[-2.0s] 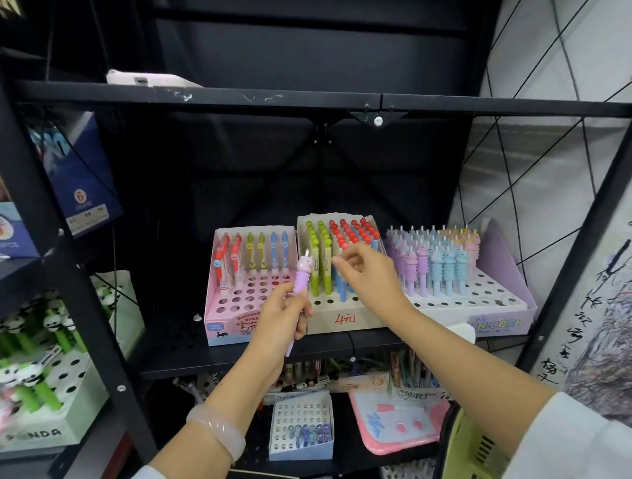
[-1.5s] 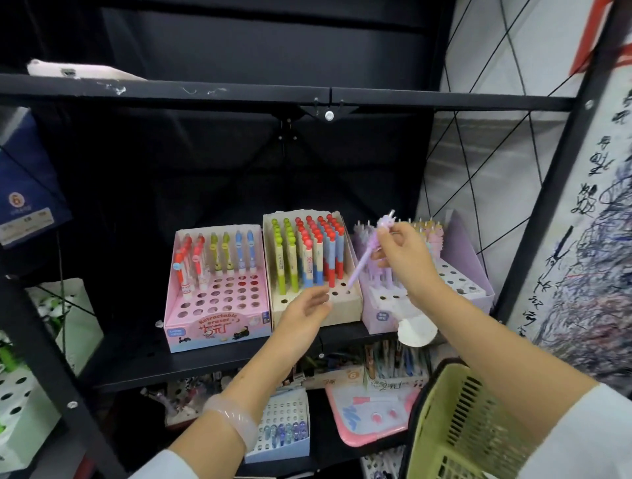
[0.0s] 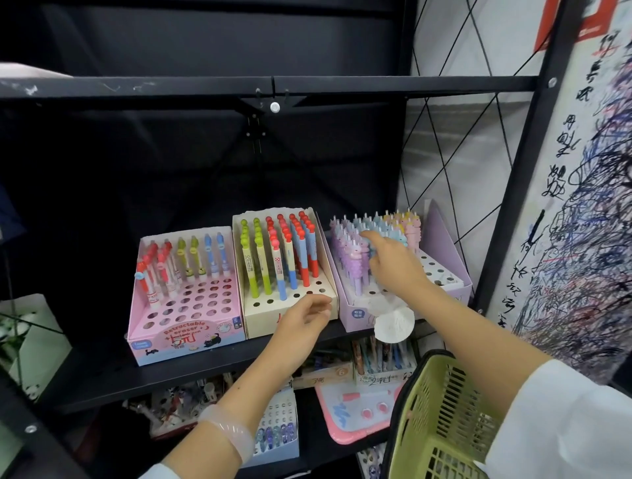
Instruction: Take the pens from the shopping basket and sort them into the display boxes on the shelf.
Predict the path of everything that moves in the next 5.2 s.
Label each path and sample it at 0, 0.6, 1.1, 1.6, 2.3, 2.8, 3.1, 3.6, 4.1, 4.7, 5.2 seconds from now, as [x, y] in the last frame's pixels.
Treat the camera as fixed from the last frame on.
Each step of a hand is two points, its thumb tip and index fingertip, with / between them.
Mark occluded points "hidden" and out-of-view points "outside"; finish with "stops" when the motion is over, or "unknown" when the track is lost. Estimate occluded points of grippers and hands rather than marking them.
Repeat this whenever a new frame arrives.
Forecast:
bunch of green, blue and red pens: hidden outside outside [506, 471] [466, 402] [444, 400] [437, 403] [480, 453] [457, 443] [319, 402] [174, 378]
red and white retractable pen: hidden hidden hidden [517, 466] [474, 403] [476, 400] [493, 389] [486, 359] [467, 351] [337, 339] [226, 331]
lime green round-top pen: hidden hidden hidden hidden hidden hidden hidden [479, 465] [458, 448] [343, 399] [216, 374]
left hand: [328, 308]/[336, 298] [469, 413]/[481, 414] [477, 473]/[487, 473] [474, 468]/[485, 469] [463, 392]/[468, 400] [448, 386]/[453, 399] [439, 393]/[444, 397] [486, 416]/[489, 423] [463, 410]/[466, 411] [348, 364]/[347, 352] [226, 336]/[225, 331]
right hand: [377, 252]/[362, 227] [497, 408]/[477, 403] outside outside [450, 436]/[436, 414] [460, 412]/[454, 404] [482, 403]/[480, 409] [465, 365]/[473, 375] [450, 343]/[443, 359] [342, 335]/[321, 339] [221, 281]/[217, 294]

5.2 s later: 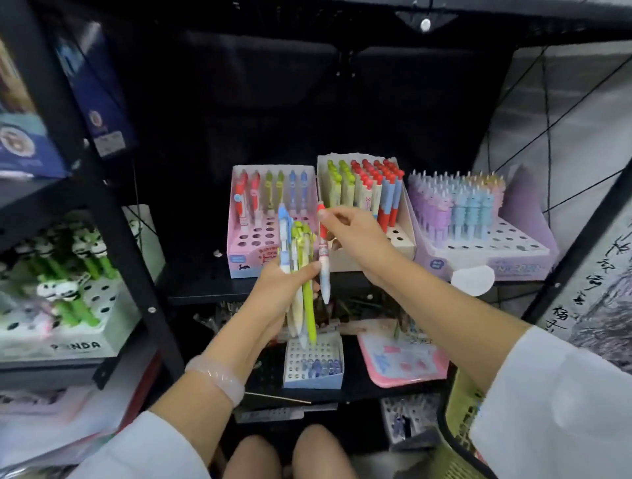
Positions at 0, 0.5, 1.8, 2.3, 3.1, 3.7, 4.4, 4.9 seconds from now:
bunch of green, blue and red pens: [297, 277] [210, 261] [242, 244] [217, 249] [220, 247] [277, 248] [280, 248] [265, 250]
red and white retractable pen: [323, 254] [262, 194] [247, 191] stops
green and white retractable pen: hidden [219, 242] [261, 227] [276, 184] [269, 196] [280, 186] [280, 186] hidden
lime green round-top pen: [307, 291] [214, 270] [249, 247] [224, 255] [228, 248] [321, 191] [335, 211] [332, 205]
left hand: [318, 260]/[317, 256] [219, 242]/[225, 243] [252, 219]/[258, 219] [231, 228]/[228, 227] [233, 226]/[231, 226] [291, 225]/[290, 231] [297, 227]/[296, 236] [278, 217]/[282, 228]
right hand: [320, 209]/[313, 220] [264, 164]/[268, 167] [262, 191]/[258, 195] [275, 160]/[278, 156] [266, 182]/[275, 175] [333, 162]/[331, 168] [332, 194]/[345, 196] [280, 186]/[275, 194]

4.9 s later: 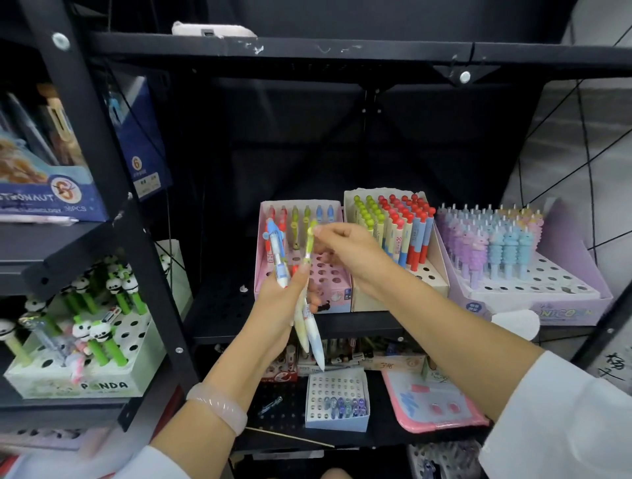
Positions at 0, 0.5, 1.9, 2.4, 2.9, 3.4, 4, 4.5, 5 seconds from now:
bunch of green, blue and red pens: [294, 293] [251, 283] [261, 283] [228, 301] [241, 294] [268, 277] hidden hidden hidden
green and white retractable pen: [307, 257] [306, 222] [304, 223] [304, 223] [304, 223] [304, 223] hidden hidden hidden
red and white retractable pen: hidden [267, 301] [284, 277] [269, 249] [267, 243] stops
green and white retractable pen: hidden hidden hidden [238, 317] [249, 306] [285, 297] [300, 228] [294, 237] [295, 234]
blue and white pen with red grip: hidden hidden hidden [216, 276] [229, 272] [258, 263] [244, 271] [252, 266] [347, 258]
left hand: [308, 260]/[311, 270] [260, 262]/[265, 259] [281, 269]/[280, 278] [239, 278]/[242, 285] [246, 266]/[265, 272] [279, 258]/[298, 270] [256, 275]/[257, 285] [248, 271]/[269, 274] [333, 264]/[354, 268]
right hand: [310, 228]/[305, 237] [306, 195]/[310, 196] [285, 233]/[284, 243] [262, 230]/[270, 225] [265, 241]/[263, 254] [286, 253]/[275, 264] [301, 200]/[306, 196] [296, 237]/[300, 240] [349, 218]/[340, 229]

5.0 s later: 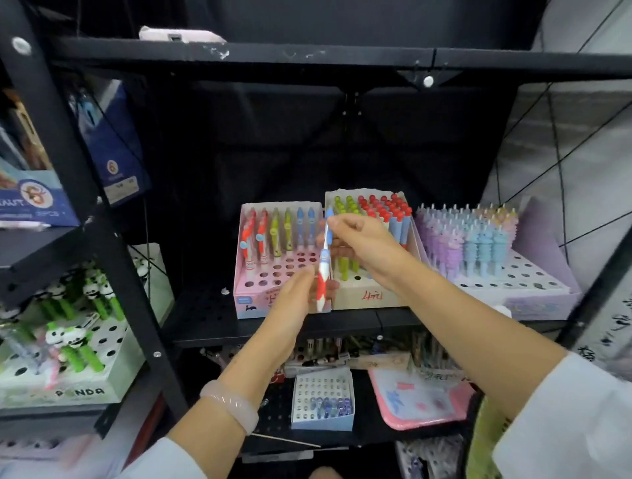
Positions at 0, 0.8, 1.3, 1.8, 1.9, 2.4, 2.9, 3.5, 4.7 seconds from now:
blue and white pen with red grip: [325, 259] [498, 237] [369, 239] [302, 225] [304, 223] [301, 233] [298, 233] hidden hidden
left hand: [311, 265]/[332, 269] [434, 289]/[443, 277] [349, 275]/[355, 260] [254, 277]/[261, 264] [249, 279]/[255, 266] [255, 274]/[260, 258] [306, 275]/[318, 264] [541, 428]/[545, 415] outside
right hand: [326, 219]/[317, 230] [511, 202]/[510, 204] [376, 203]/[376, 201] [303, 199]/[307, 198] [305, 197]/[308, 197] [299, 221]/[305, 221] [307, 250]/[300, 242] [553, 424]/[544, 419] outside

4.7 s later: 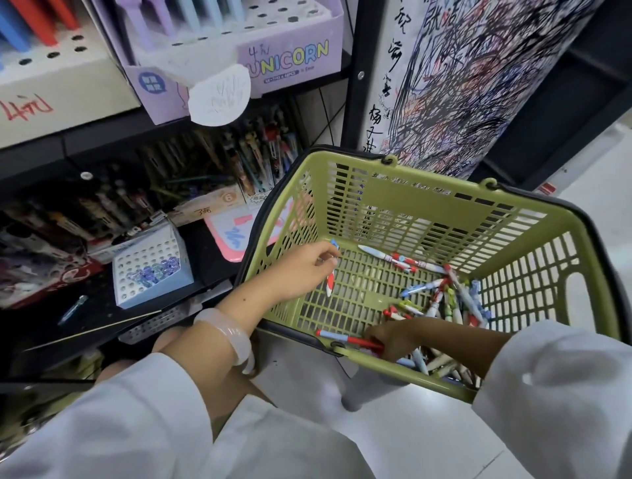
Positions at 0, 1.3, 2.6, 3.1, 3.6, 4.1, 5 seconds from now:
light blue pen with red ends: [354, 341] [343, 137] outside outside outside stops
purple unicorn pen: hidden [320, 190] outside outside outside outside outside
light blue pen with red ends: hidden [321, 210] outside outside outside outside outside
light blue pen with red ends: hidden [292, 274] outside outside outside outside outside
left hand: [337, 257]/[343, 252] [327, 225]/[339, 219] outside outside outside [11, 98]/[37, 114] [16, 84]/[42, 86]
right hand: [378, 364]/[369, 349] [335, 146]/[314, 170] outside outside outside outside outside

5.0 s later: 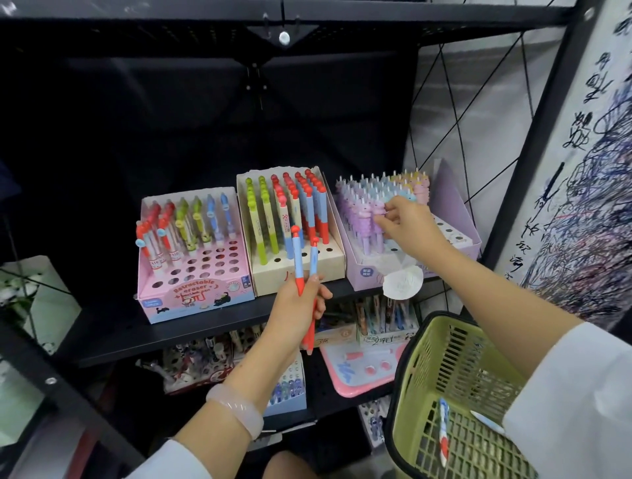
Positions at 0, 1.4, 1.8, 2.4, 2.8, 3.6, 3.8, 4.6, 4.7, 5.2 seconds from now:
light blue pen with red ends: [297, 261] [314, 224] [312, 218] stops
light blue pen with red ends: [312, 294] [262, 272] [301, 232] [327, 220] stops
bunch of red, white and blue pens: hidden hidden hidden hidden hidden outside outside [480, 384] [473, 372] [395, 351]
left hand: [313, 272]/[324, 274] [262, 273]/[272, 282] [282, 276]/[282, 259] [283, 288]/[287, 267] [354, 306]/[359, 289] [481, 426]/[484, 419] [480, 423]/[480, 415] [486, 404]/[488, 405] [465, 381]/[467, 383] [392, 335]/[412, 341]
right hand: [376, 216]/[382, 212] [303, 218]/[309, 221] [301, 219]/[299, 223] [326, 220]/[331, 226] [366, 251]/[359, 251] outside outside [471, 345]/[471, 335] [471, 333]/[474, 325] [379, 319]/[367, 317]

